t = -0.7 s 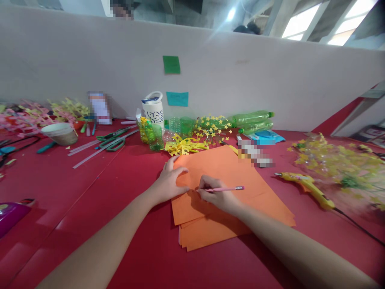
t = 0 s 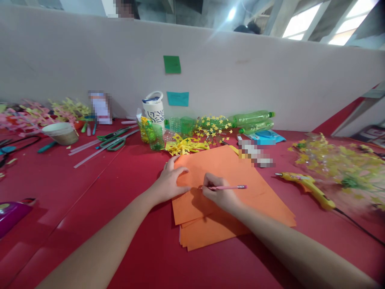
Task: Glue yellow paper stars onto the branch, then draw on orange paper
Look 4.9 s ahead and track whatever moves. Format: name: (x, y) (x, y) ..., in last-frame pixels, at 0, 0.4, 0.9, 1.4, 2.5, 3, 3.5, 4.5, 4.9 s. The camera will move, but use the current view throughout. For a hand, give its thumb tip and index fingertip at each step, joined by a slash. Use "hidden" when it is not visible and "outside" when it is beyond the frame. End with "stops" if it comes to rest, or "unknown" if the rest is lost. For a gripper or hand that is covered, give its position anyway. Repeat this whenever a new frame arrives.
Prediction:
pink pencil: (223, 188) (224, 187) (223, 191) (222, 193) (226, 180) (224, 188) (221, 186) stops
left hand: (190, 188)/(188, 172) (189, 188)/(188, 173) (189, 188)/(188, 172) (190, 189)/(188, 172) (177, 178)/(184, 163) (185, 183)/(188, 171) (188, 189)/(189, 172) stops
right hand: (206, 190)/(209, 190) (208, 189)/(210, 190) (206, 194)/(208, 194) (205, 197)/(208, 197) (205, 179)/(208, 184) (205, 191)/(205, 189) (200, 194)/(202, 194) (199, 188)/(202, 190) (199, 190)/(203, 191)

